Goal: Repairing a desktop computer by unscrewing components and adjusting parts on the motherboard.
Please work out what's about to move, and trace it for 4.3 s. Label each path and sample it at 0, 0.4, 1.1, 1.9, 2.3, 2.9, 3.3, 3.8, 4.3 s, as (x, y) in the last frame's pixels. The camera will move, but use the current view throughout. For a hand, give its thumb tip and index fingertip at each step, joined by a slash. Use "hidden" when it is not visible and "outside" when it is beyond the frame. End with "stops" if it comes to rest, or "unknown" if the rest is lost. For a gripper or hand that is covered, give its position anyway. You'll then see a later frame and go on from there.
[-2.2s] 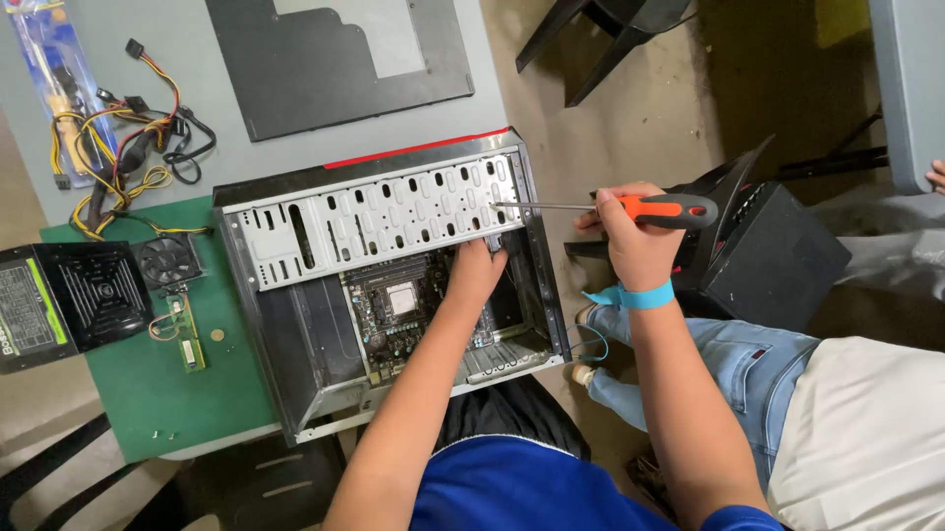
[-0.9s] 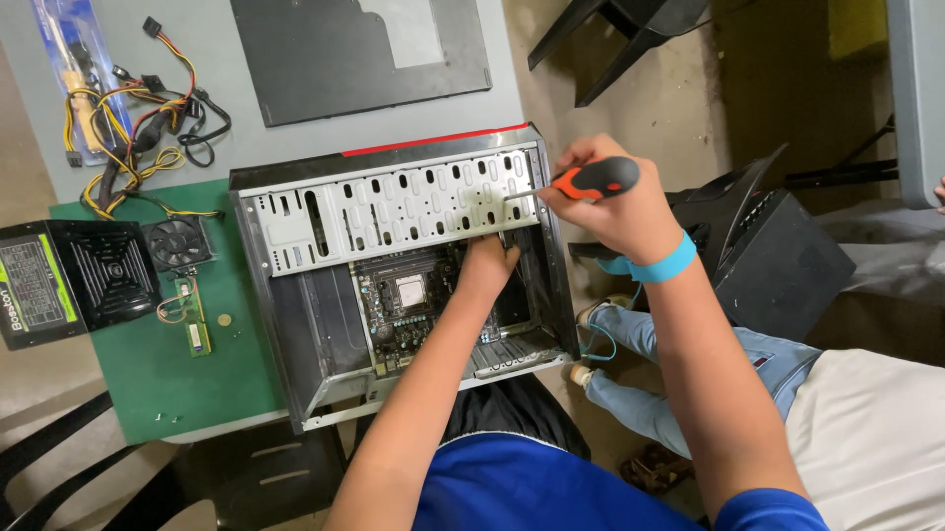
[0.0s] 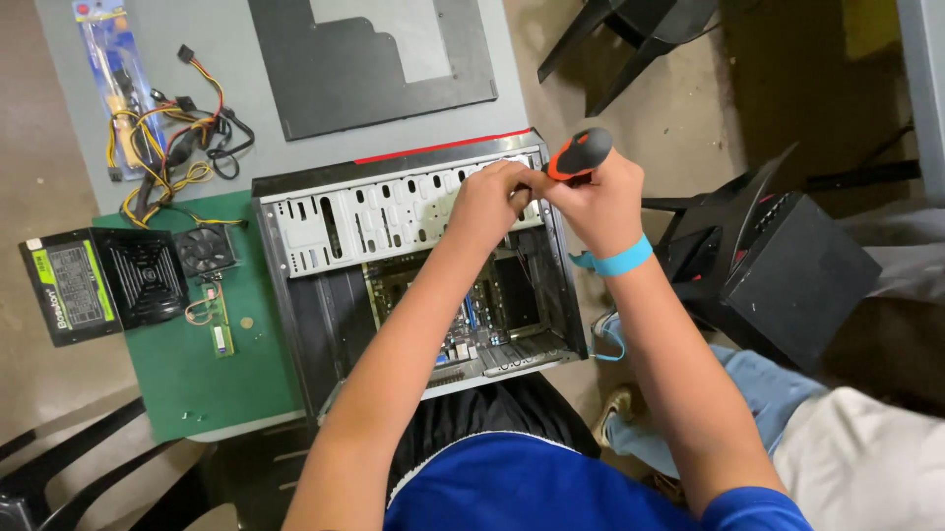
orange and black screwdriver: (564, 165) (557, 159) (559, 170) (547, 174) (548, 178) (557, 171) (557, 170) (573, 187) (606, 203)
left hand: (530, 188)/(536, 185) (530, 191)/(535, 181) (540, 206)/(536, 185) (531, 197)/(530, 190) (529, 198)/(530, 189) (539, 195)/(541, 194) (540, 193)/(541, 195) (543, 200)/(549, 191) (560, 212)/(567, 201)
right hand: (527, 167)/(562, 172) (566, 165)/(593, 104) (567, 166)/(582, 126) (567, 179)/(576, 130) (581, 178)/(566, 134) (579, 162)/(572, 127) (577, 159)/(580, 124) (580, 201)/(610, 138) (648, 205)/(679, 155)

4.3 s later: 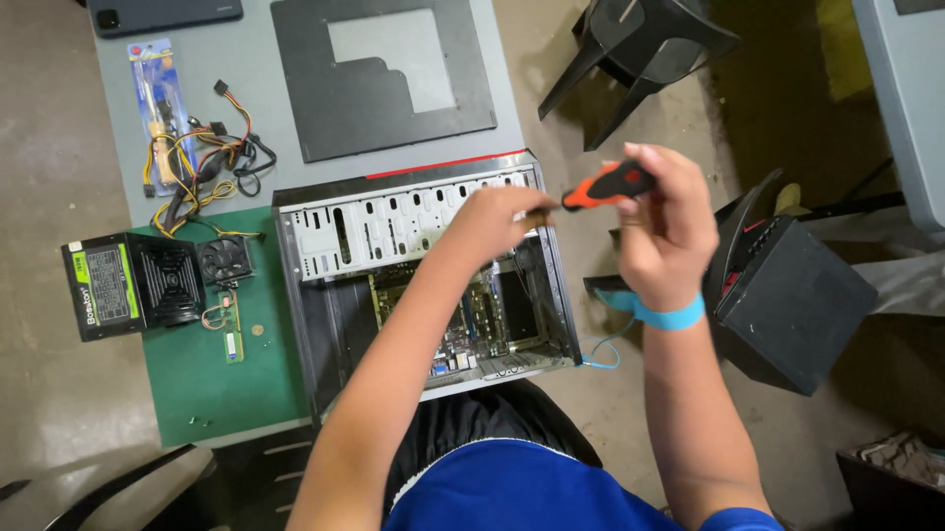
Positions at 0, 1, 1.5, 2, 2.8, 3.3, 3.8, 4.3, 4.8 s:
orange and black screwdriver: (585, 195) (183, 410) (284, 364) (317, 295) (310, 294) (310, 294) hidden hidden hidden
silver coin cell battery: (257, 329) (257, 329) (257, 329) (257, 329) (257, 329) (219, 356) (474, 312) (486, 316) hidden
left hand: (552, 217)/(558, 207) (225, 439)/(236, 424) (307, 384)/(309, 375) (344, 317)/(346, 316) (281, 335)/(264, 329) (236, 348)/(222, 345) (476, 319)/(473, 305) (487, 322)/(480, 311) (486, 317)/(484, 312)
right hand: (621, 194)/(644, 149) (561, 375)/(598, 391) (452, 360)/(466, 354) (385, 402)/(392, 391) (420, 375)/(428, 375) (438, 367)/(445, 369) (516, 325)/(524, 328) (528, 324)/(532, 330) (530, 322)/(532, 328)

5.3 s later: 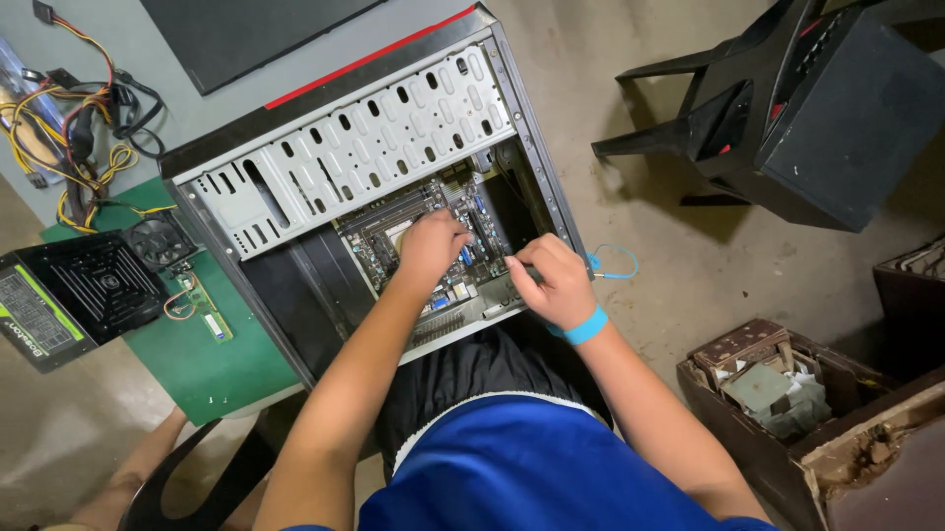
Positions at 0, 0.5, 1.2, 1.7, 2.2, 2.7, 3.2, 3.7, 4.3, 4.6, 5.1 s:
left hand: (471, 240)/(465, 239) (468, 237)/(462, 237) (465, 236)/(462, 236) (465, 238)/(461, 237) (465, 237)/(463, 237) (466, 240)/(463, 240) (464, 236)/(463, 242) (449, 229)/(443, 237) (332, 338)/(329, 350) (324, 341)/(323, 352) (242, 376)/(240, 345)
right hand: (510, 258)/(516, 263) (508, 256)/(515, 263) (505, 257)/(512, 262) (505, 258)/(513, 262) (504, 258)/(510, 264) (503, 260)/(510, 264) (504, 259)/(511, 264) (497, 256)/(504, 257) (500, 281)/(472, 248) (491, 294)/(461, 254) (462, 294)/(480, 278)

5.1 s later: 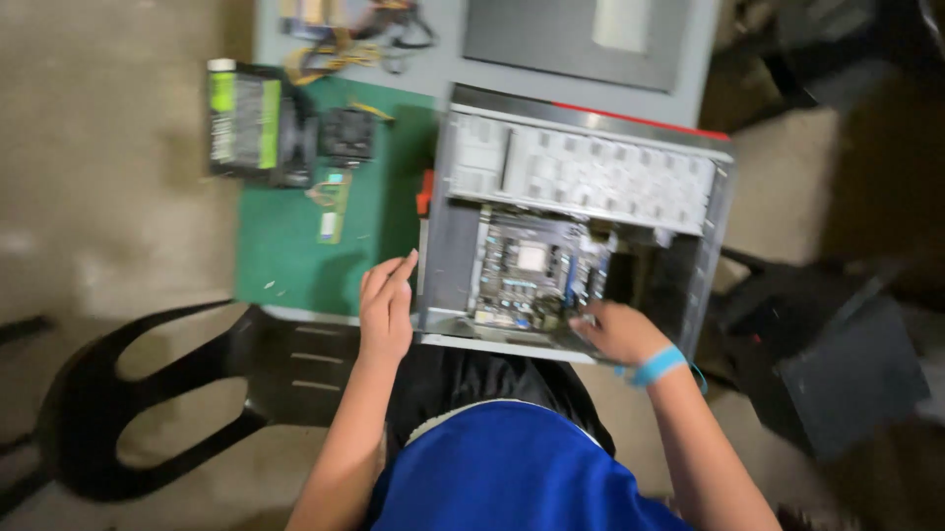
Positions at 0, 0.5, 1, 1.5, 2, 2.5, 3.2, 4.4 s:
green RAM stick: (334, 208) (334, 208) (342, 209) (344, 284) (550, 250) (537, 231) (520, 221) (530, 222)
left hand: (399, 281)/(417, 255) (339, 237)/(318, 229) (354, 232)/(336, 230) (343, 304)/(334, 293) (515, 254)/(515, 245) (494, 231)/(491, 227) (481, 216)/(472, 216) (486, 219)/(488, 214)
right hand: (573, 324)/(583, 321) (550, 330)/(554, 326) (548, 328)/(553, 323) (547, 328)/(548, 315) (572, 256)/(568, 247) (575, 244)/(573, 243) (559, 234)/(554, 231) (571, 229)/(566, 227)

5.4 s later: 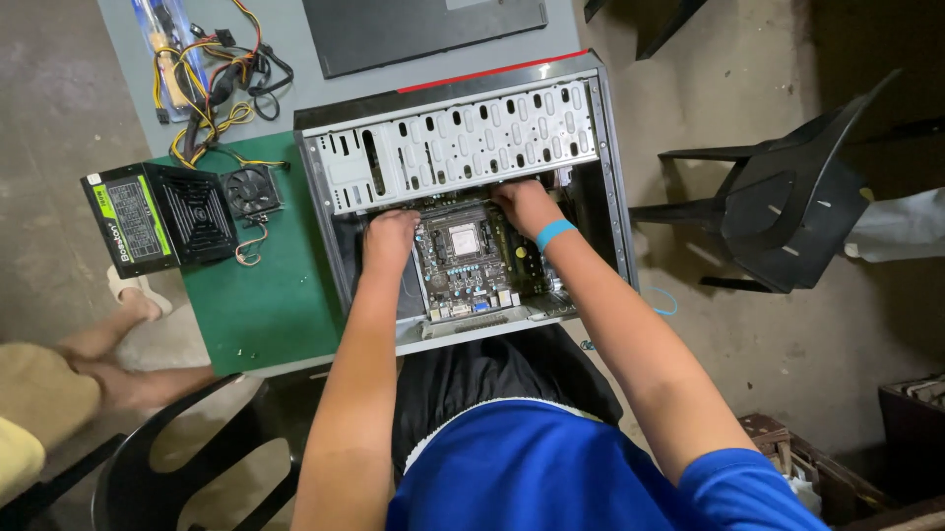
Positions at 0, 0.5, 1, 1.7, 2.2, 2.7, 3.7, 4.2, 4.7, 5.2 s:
left hand: (418, 218)/(419, 214) (417, 218)/(420, 214) (418, 216)/(418, 210) (427, 212)/(405, 218) (428, 215)/(406, 222) (428, 217)/(411, 226) (429, 215)/(411, 224) (431, 216)/(412, 225) (442, 214)/(441, 210) (443, 210)/(439, 211)
right hand: (498, 197)/(494, 196) (496, 198)/(493, 197) (485, 199)/(492, 202) (483, 201)/(499, 206) (481, 206)/(498, 208) (479, 203)/(498, 207) (487, 197)/(505, 206) (488, 203)/(506, 208) (452, 359)/(465, 331) (451, 345)/(476, 331)

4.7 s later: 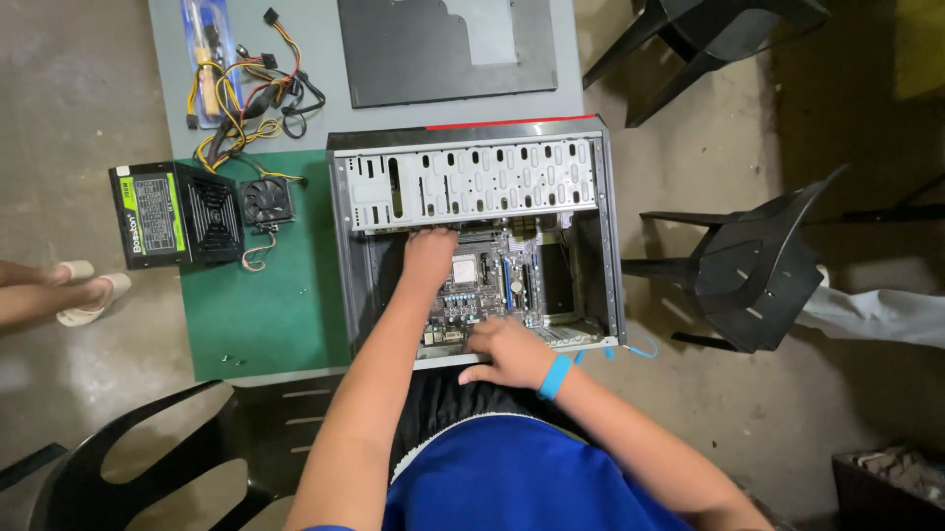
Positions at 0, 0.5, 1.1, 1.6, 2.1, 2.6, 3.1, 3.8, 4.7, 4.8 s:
black CPU cooler fan: (266, 201) (266, 201) (266, 201) (281, 200) (301, 271) (487, 271) (482, 269) (475, 270) (462, 273) (459, 274)
left hand: (452, 246)/(452, 241) (456, 242)/(452, 242) (267, 235)/(259, 234) (313, 212)/(260, 210) (323, 307)/(268, 253) (478, 307)/(483, 239) (451, 289)/(448, 247) (462, 266)/(443, 268) (444, 265)/(426, 266) (437, 265)/(421, 266)
right hand: (459, 381)/(471, 356) (458, 368)/(481, 357) (459, 369)/(492, 359) (458, 369)/(483, 357) (456, 346)/(464, 321) (493, 304)/(481, 224) (500, 294)/(485, 242) (480, 297)/(475, 246) (506, 263)/(500, 271) (503, 266)/(499, 272)

